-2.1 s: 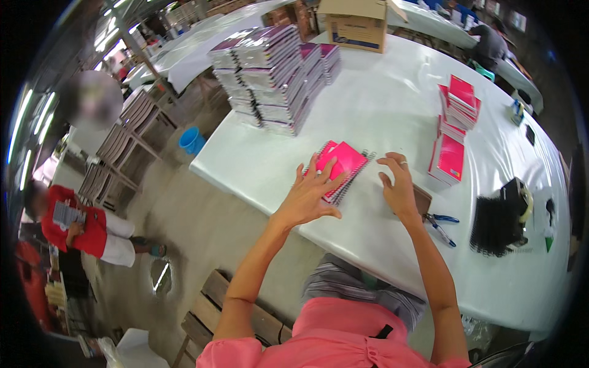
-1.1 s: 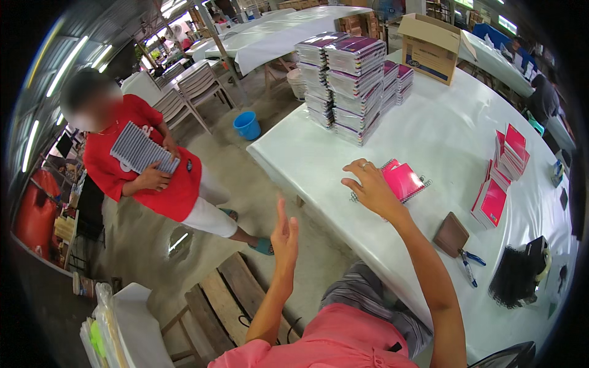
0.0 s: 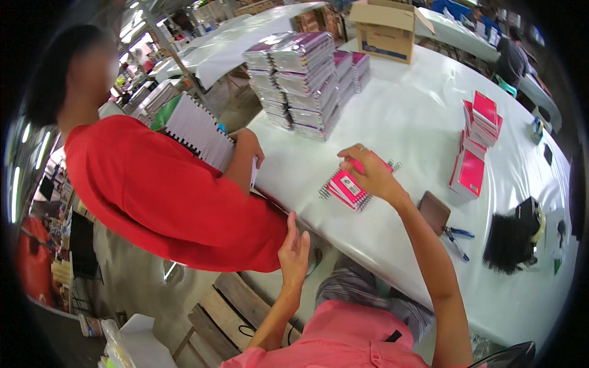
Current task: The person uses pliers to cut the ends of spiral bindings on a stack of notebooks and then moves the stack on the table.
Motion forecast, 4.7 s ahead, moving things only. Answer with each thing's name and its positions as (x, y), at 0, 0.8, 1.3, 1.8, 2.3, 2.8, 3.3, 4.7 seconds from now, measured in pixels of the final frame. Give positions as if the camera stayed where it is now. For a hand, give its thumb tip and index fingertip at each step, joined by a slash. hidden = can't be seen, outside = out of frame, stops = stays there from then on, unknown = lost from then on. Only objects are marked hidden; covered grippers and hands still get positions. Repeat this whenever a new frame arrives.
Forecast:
stack of green spiral notebooks: (198, 133) (198, 133) (198, 133) (198, 133) (198, 133) (198, 133) (198, 133) (241, 139)
left hand: (306, 235)/(291, 215) (351, 169)/(343, 159) (347, 176)/(337, 160) (347, 172)/(337, 158) (361, 194)/(350, 166) (358, 198)/(339, 171) (337, 209)/(315, 188) (238, 183)/(242, 176)
right hand: (343, 165)/(341, 156) (368, 183)/(366, 172) (379, 181)/(378, 166) (387, 205)/(390, 193) (401, 200)/(403, 189) (405, 210)/(408, 195) (404, 210)/(408, 194) (295, 128)/(289, 139)

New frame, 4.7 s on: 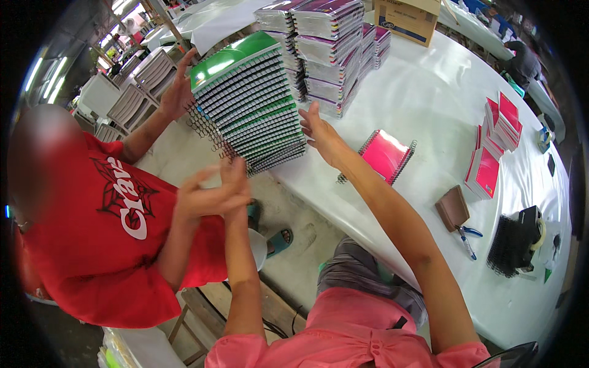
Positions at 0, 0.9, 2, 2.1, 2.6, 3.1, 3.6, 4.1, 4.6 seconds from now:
stack of pink spiral notebooks: (383, 157) (383, 157) (383, 157) (383, 157) (383, 157) (371, 162) (406, 176) (444, 170) (449, 171)
stack of green spiral notebooks: (250, 109) (271, 99) (292, 91) (292, 91) (292, 91) (292, 91) (292, 91) (292, 91) (278, 95)
blue-handled pliers: (467, 237) (467, 237) (478, 241) (478, 241) (476, 241) (490, 252) stops
brown rectangular block: (452, 208) (452, 208) (453, 202) (456, 208) (456, 208) (445, 232) (481, 227) stops
left hand: (239, 158)/(243, 149) (254, 145)/(256, 136) (346, 187)/(341, 153) (395, 197)/(409, 166) (472, 186)/(485, 158) (363, 152)/(351, 137) (401, 175)/(394, 156) (431, 165)/(419, 145) (241, 131)/(253, 125)
right hand: (315, 101)/(302, 111) (319, 94)/(300, 112) (450, 208)/(455, 199) (462, 219)/(469, 210) (469, 250)/(481, 236) (414, 241)/(416, 220) (439, 208)/(447, 190) (455, 174)/(464, 157) (357, 104)/(341, 108)

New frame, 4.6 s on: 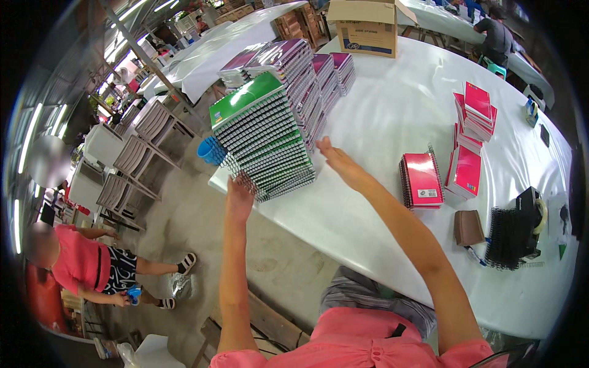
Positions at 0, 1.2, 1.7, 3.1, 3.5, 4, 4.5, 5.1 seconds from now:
stack of green spiral notebooks: (264, 138) (322, 145) (352, 149) (375, 162) stops
blue-handled pliers: (479, 252) (479, 252) (479, 252) (479, 252) (483, 248) (441, 273) (402, 248) (378, 228)
left hand: (233, 176)/(244, 169) (302, 185)/(308, 178) (326, 193)/(331, 185) (278, 197)/(256, 151) (355, 74)/(367, 59) (355, 80)/(358, 48) (298, 147)/(267, 86) (333, 160)/(301, 114)
right hand: (324, 139)/(316, 143) (369, 156)/(349, 161) (391, 157)/(373, 164) (443, 194)/(444, 186) (469, 260)/(476, 247) (451, 280)/(452, 273) (404, 256)/(410, 244) (385, 219)/(359, 229)

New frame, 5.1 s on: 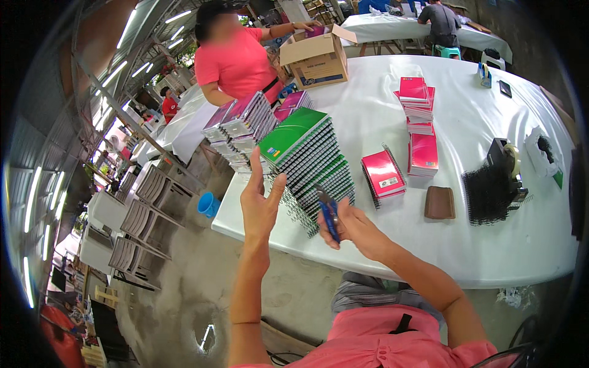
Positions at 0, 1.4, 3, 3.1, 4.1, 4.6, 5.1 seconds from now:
blue-handled pliers: (329, 212) (334, 225) (295, 200) (295, 200) (296, 198) (295, 201) (297, 210)
left hand: (284, 174)/(257, 150) (291, 189)/(235, 159) (271, 174)/(263, 156) (271, 174)/(264, 156) (274, 175)/(263, 158) (271, 176)/(257, 160) (272, 177)/(256, 162)
right hand: (334, 204)/(323, 221) (348, 234)/(320, 233) (312, 171)/(289, 219) (312, 171)/(289, 219) (313, 177)/(296, 222) (312, 173)/(291, 219) (313, 187)/(292, 228)

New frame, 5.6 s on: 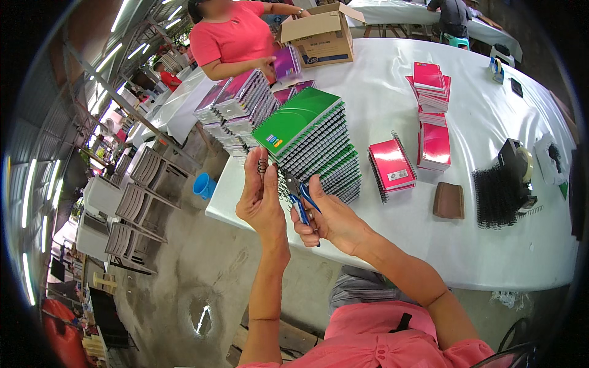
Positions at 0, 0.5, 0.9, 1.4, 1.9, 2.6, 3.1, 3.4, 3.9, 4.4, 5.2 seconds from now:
blue-handled pliers: (298, 195) (307, 207) (333, 229) (367, 235) (375, 234) stops
black spiral wire offcuts: (262, 167) (268, 166) (246, 173) (268, 192) (275, 202) stops
left hand: (271, 169)/(251, 150) (277, 167)/(256, 149) (257, 176)/(234, 161) (268, 195)/(264, 184) (278, 200)/(279, 190) (284, 199)/(283, 190) (283, 197)/(278, 185) (284, 197)/(281, 186) (284, 198)/(279, 186) (284, 198)/(280, 187) (290, 204)/(267, 179)
right hand: (317, 174)/(296, 220) (325, 181)/(300, 225) (347, 212)/(327, 242) (379, 227)/(362, 245) (386, 230)/(366, 245) stops

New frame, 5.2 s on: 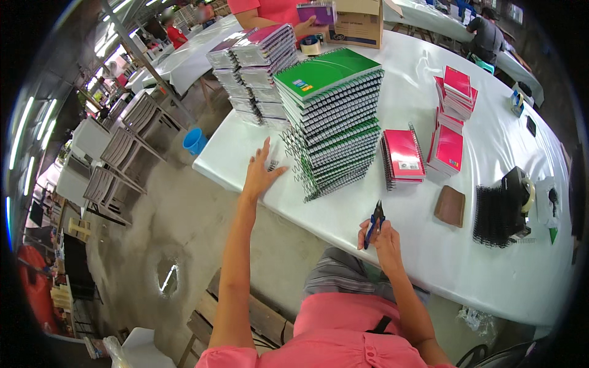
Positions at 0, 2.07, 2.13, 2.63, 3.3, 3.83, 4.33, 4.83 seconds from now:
blue-handled pliers: (376, 221) (310, 164) (310, 170) (310, 170) (310, 175) (313, 169) (332, 207) (324, 208)
left hand: (287, 171)/(268, 139) (293, 135)/(280, 111) (292, 135)/(280, 112) (291, 133)/(278, 111) (290, 135)/(277, 113) (292, 139)/(279, 116) (255, 145)/(248, 129) (271, 166)/(272, 154)
right hand: (388, 220)/(363, 228) (333, 145)/(301, 186) (335, 150)/(297, 190) (339, 147)/(298, 187) (339, 154)/(298, 194) (336, 153)/(306, 193) (350, 187)/(321, 219) (340, 189)/(312, 219)

